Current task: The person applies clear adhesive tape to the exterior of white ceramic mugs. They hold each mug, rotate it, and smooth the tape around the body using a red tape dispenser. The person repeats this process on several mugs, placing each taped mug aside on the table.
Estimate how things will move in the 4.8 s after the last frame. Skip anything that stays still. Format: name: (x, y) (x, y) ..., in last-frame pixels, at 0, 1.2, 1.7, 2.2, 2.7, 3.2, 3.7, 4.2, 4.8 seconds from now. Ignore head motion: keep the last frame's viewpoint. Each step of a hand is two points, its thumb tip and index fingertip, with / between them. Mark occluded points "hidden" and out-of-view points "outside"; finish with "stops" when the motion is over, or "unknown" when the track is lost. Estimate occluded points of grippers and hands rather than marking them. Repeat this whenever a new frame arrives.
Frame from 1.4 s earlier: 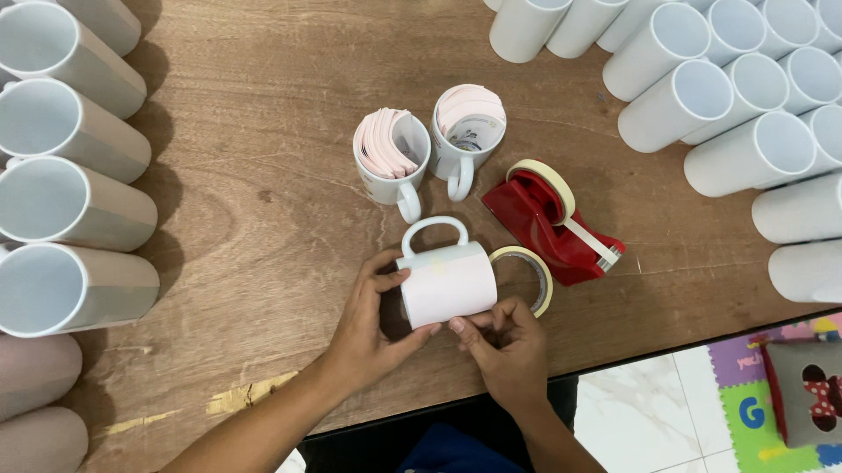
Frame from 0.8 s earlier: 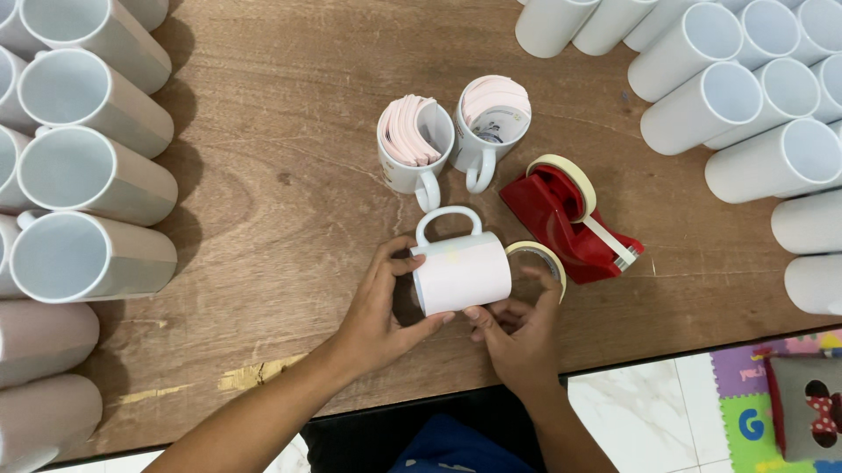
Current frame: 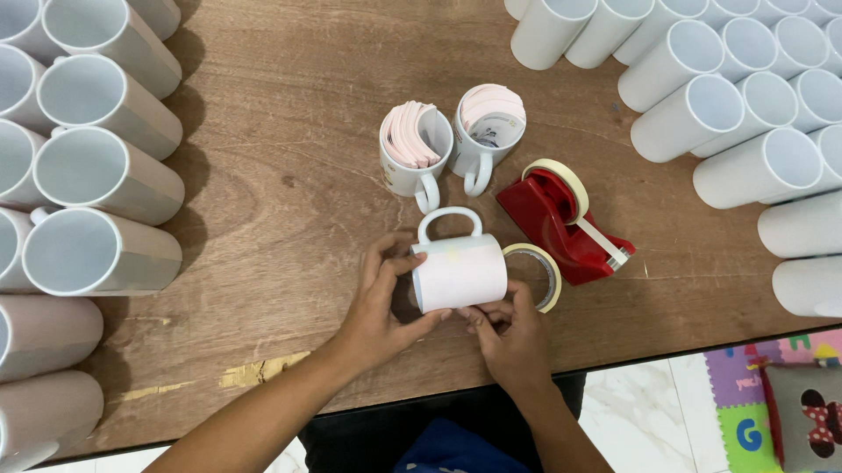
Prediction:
white ceramic mug: (459, 273) (475, 297) (485, 299) (458, 271) stops
pale pink printed transfer paper: hidden hidden hidden hidden (496, 115) (517, 87) (461, 268) stops
left hand: (447, 313)/(423, 258) (464, 366)/(464, 333) (462, 316)/(453, 242) (430, 290)/(421, 221) (429, 284)/(421, 217) (433, 289)/(424, 218) (413, 277)/(423, 219) (435, 292)/(427, 231) (436, 279)/(410, 241)
right hand: (464, 312)/(487, 295) (480, 336)/(508, 315) (498, 320)/(530, 321) (485, 271)/(503, 267) (502, 127)/(507, 92) (555, 71)/(559, 63) (424, 314)/(432, 300) (445, 286)/(454, 267) (456, 297)/(465, 257)

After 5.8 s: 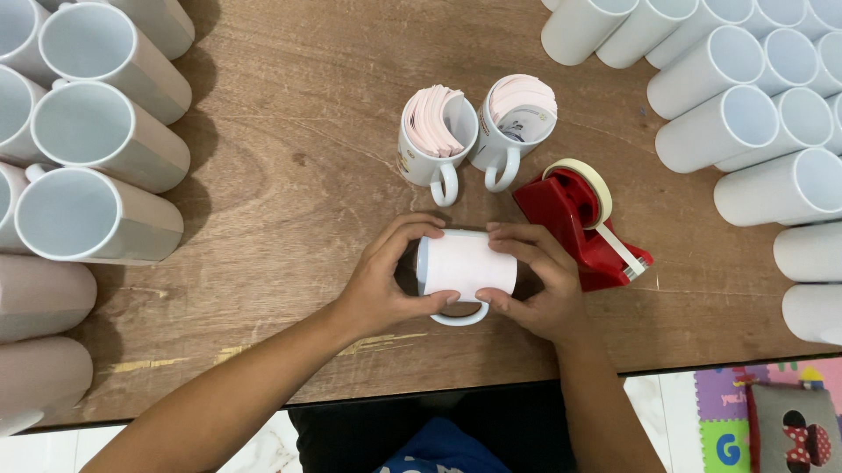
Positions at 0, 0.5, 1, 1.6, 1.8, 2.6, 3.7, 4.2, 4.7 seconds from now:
right hand: (474, 291)/(490, 242) (475, 290)/(488, 245) (476, 290)/(489, 245) (474, 291)/(489, 245) (475, 292)/(490, 245) (473, 294)/(490, 246) (660, 249)/(660, 234) (632, 254)/(627, 257) (655, 268)/(645, 259)

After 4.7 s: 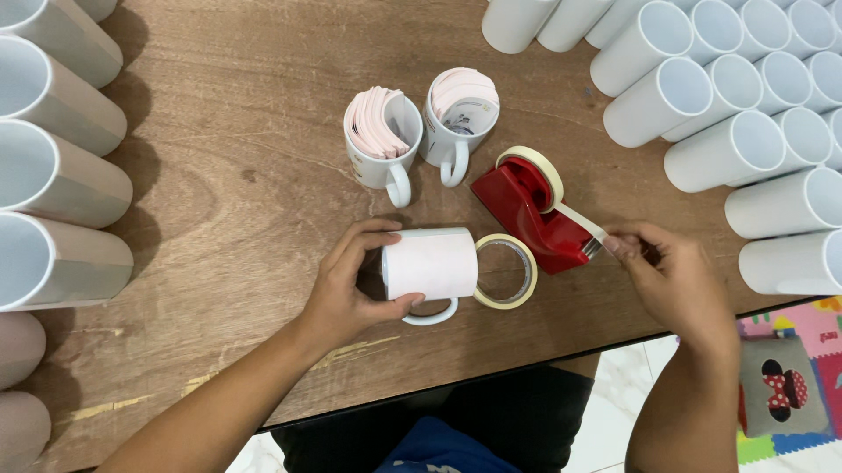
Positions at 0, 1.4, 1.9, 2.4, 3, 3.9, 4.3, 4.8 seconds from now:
small piece of clear tape: (601, 236) (435, 226) (421, 232) (418, 232) hidden hidden hidden hidden
small piece of clear tape: hidden hidden hidden hidden hidden (579, 233) (592, 228) (603, 255)
right hand: (608, 242)/(600, 234) (438, 227)/(434, 226) (424, 235)/(449, 199) (416, 226)/(414, 220) (410, 265)/(412, 234) (585, 233)/(575, 228) (597, 228)/(595, 232) (610, 260)/(636, 241)

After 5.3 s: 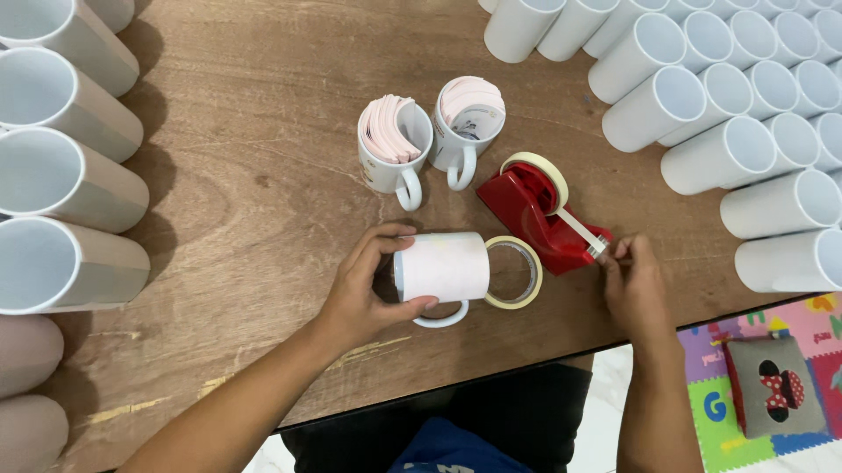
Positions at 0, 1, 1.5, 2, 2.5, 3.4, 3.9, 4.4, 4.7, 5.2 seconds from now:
white ceramic mug: (442, 268) (441, 267) (441, 267) (442, 267) (440, 266) (440, 266) (444, 269) (414, 304) (307, 330) (114, 351)
small piece of clear tape: (604, 255) (471, 317) (447, 301) (446, 298) (446, 299) (445, 294) hidden hidden hidden hidden
left hand: (437, 300)/(410, 244) (434, 302)/(409, 242) (435, 302)/(410, 244) (436, 298)/(410, 243) (434, 299)/(408, 243) (431, 299)/(408, 246) (437, 314)/(426, 283) (394, 336)/(389, 349) (282, 391)/(276, 382) (104, 424)/(91, 421)
right hand: (598, 256)/(614, 256) (476, 320)/(477, 315) (448, 301)/(484, 289) (459, 295)/(497, 269) (442, 308)/(476, 288) (462, 294)/(476, 287) (496, 288)/(505, 276) (431, 350)/(437, 262) (319, 376)/(321, 330) (123, 414)/(127, 369)

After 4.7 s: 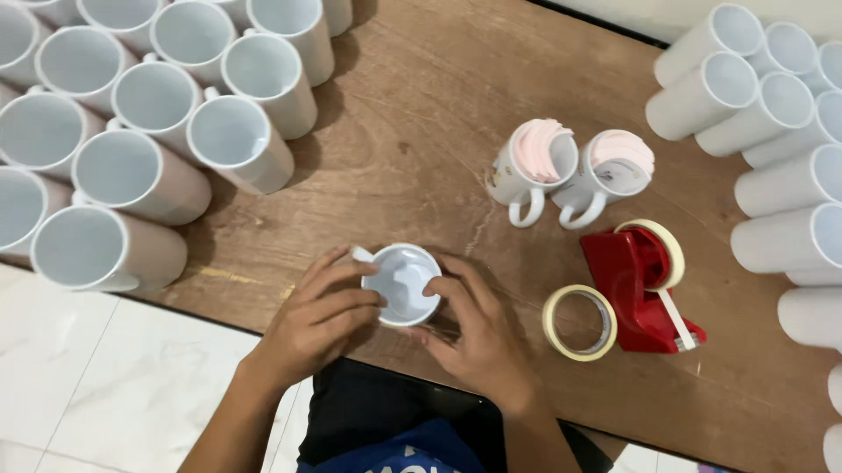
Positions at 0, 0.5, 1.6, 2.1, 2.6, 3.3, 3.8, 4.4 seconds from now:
white ceramic mug: (403, 286) (239, 233) (221, 215) stops
white ceramic mug: (700, 96) (700, 96) (700, 96) (700, 96) (700, 96) (743, 88) (739, 353) (539, 363)
left hand: (376, 323)/(375, 313) (229, 281)/(222, 274) (291, 293)/(269, 279) (659, 303)/(657, 256) (761, 200)/(787, 156) (801, 195)/(828, 157) (743, 349)/(733, 218) (542, 374)/(518, 313)
right hand: (404, 328)/(424, 290) (244, 280)/(268, 247) (259, 284)/(276, 218) (616, 256)/(635, 247) (747, 202)/(765, 159) (738, 120)/(737, 112) (756, 380)/(727, 318) (523, 405)/(580, 339)

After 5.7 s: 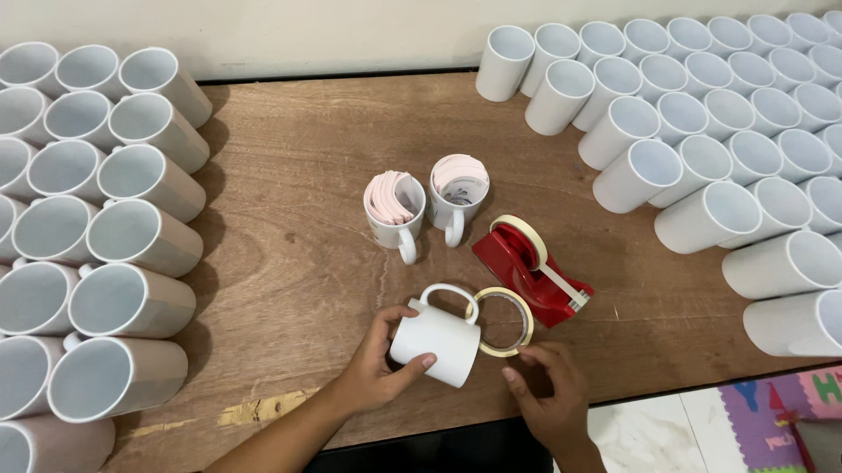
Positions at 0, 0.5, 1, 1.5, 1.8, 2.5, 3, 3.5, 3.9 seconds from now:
white ceramic mug: (435, 344) (410, 349) (400, 360) (399, 346) (404, 342) (425, 347) (426, 354) (428, 358) (420, 373)
pale pink printed transfer paper: hidden hidden hidden hidden hidden hidden (402, 201) (447, 285) (427, 354)
left hand: (430, 360)/(415, 316) (414, 359)/(394, 327) (407, 376)/(382, 328) (399, 367)/(378, 331) (400, 368)/(379, 334) (423, 366)/(401, 328) (423, 365)/(402, 325) (403, 359)/(383, 316) (417, 361)/(387, 319)
right hand: (509, 370)/(520, 350) (485, 377)/(497, 348) (490, 368)/(497, 351) (481, 379)/(488, 359) (481, 381)/(484, 363) (412, 218)/(409, 197) (402, 213)/(399, 182) (441, 256)/(442, 205) (401, 348)/(403, 331)

